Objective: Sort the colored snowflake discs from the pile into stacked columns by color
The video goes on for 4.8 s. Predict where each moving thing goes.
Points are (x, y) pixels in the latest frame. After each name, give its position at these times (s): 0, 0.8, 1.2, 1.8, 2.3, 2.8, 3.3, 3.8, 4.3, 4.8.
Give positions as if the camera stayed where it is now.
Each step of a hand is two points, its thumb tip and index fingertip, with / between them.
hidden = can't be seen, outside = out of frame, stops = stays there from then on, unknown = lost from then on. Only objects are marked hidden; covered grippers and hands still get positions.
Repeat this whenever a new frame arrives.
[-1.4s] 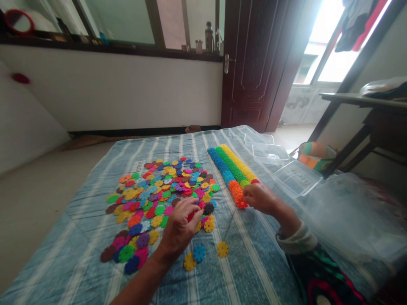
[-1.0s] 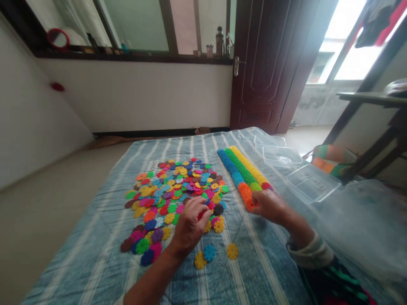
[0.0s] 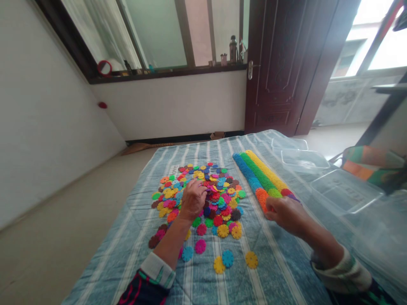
purple snowflake disc: hidden (248, 213) (298, 201) (297, 201) (296, 205) (296, 210) stops
left hand: (204, 191)/(208, 191) (243, 214)/(247, 216) (242, 213)/(244, 217) (241, 215)/(242, 221) (229, 224)/(231, 224) (183, 210)/(179, 204) (216, 227)/(212, 214) (213, 232)/(220, 223) (209, 223)/(215, 221) (199, 203)/(198, 205)
right hand: (270, 213)/(272, 216) (248, 215)/(247, 213) (303, 200)/(299, 203) (303, 205)/(298, 201) (265, 216)/(266, 219) (227, 236)/(233, 244) (227, 237)/(234, 246) (229, 236)/(234, 245) (229, 235)/(234, 245) (228, 230)/(229, 236)

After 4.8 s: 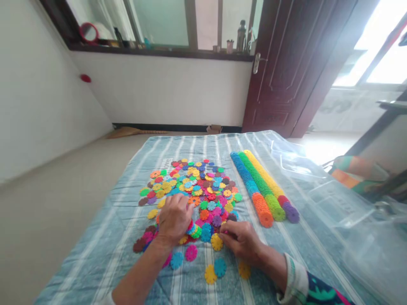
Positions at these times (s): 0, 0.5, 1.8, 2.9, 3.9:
orange snowflake disc: (194, 201) (191, 200) (267, 219) (269, 227) (269, 227)
left hand: (191, 204)/(190, 206) (190, 200)/(190, 203) (220, 220)/(223, 224) (167, 235)/(177, 227) (183, 207)/(190, 199)
right hand: (222, 236)/(222, 243) (220, 235)/(221, 241) (273, 217)/(271, 216) (236, 238)/(241, 246) (234, 238)/(238, 244)

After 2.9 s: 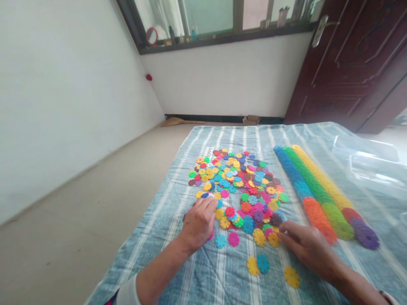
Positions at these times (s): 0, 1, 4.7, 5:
left hand: (211, 211)/(219, 206) (224, 190)/(230, 184) (199, 163)/(200, 164) (199, 161)/(199, 164)

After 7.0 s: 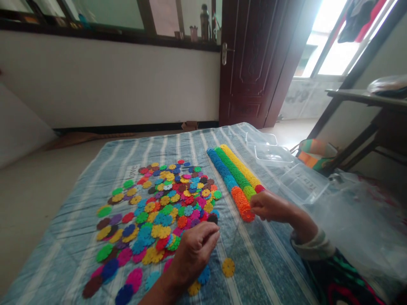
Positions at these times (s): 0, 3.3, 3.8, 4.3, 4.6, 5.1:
left hand: (217, 234)/(221, 239) (152, 191)/(155, 191) (154, 187)/(158, 184) (172, 190)/(178, 186) (161, 185)/(165, 184) (168, 190)/(174, 188)

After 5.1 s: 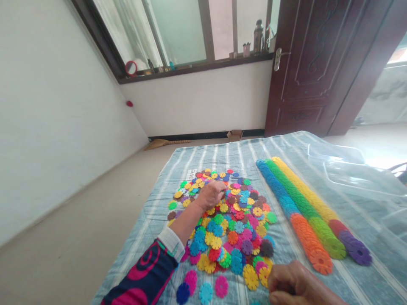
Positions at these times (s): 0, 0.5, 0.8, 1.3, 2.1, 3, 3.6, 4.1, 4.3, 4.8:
left hand: (219, 193)/(223, 191) (224, 191)/(226, 192) (247, 205)/(242, 204) (239, 209)/(239, 209) (209, 179)/(212, 182) (230, 191)/(236, 192) (232, 197)/(238, 199) (238, 211)/(248, 213) (219, 195)/(229, 194) (209, 203)/(218, 201)

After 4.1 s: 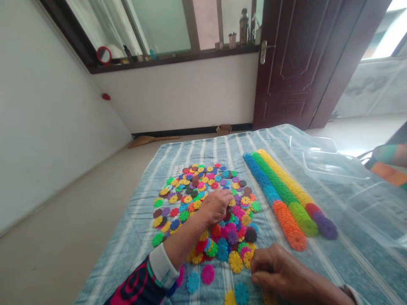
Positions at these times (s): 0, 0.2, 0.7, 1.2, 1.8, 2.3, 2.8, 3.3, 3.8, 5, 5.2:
left hand: (225, 204)/(234, 205) (206, 191)/(215, 188) (195, 199)/(205, 196) (194, 201)/(205, 196) (190, 207)/(199, 199) (196, 226)/(208, 225) (190, 209)/(201, 203) (190, 219)/(200, 215) (177, 223)/(186, 221) (179, 231)/(188, 225) (185, 234)/(193, 229)

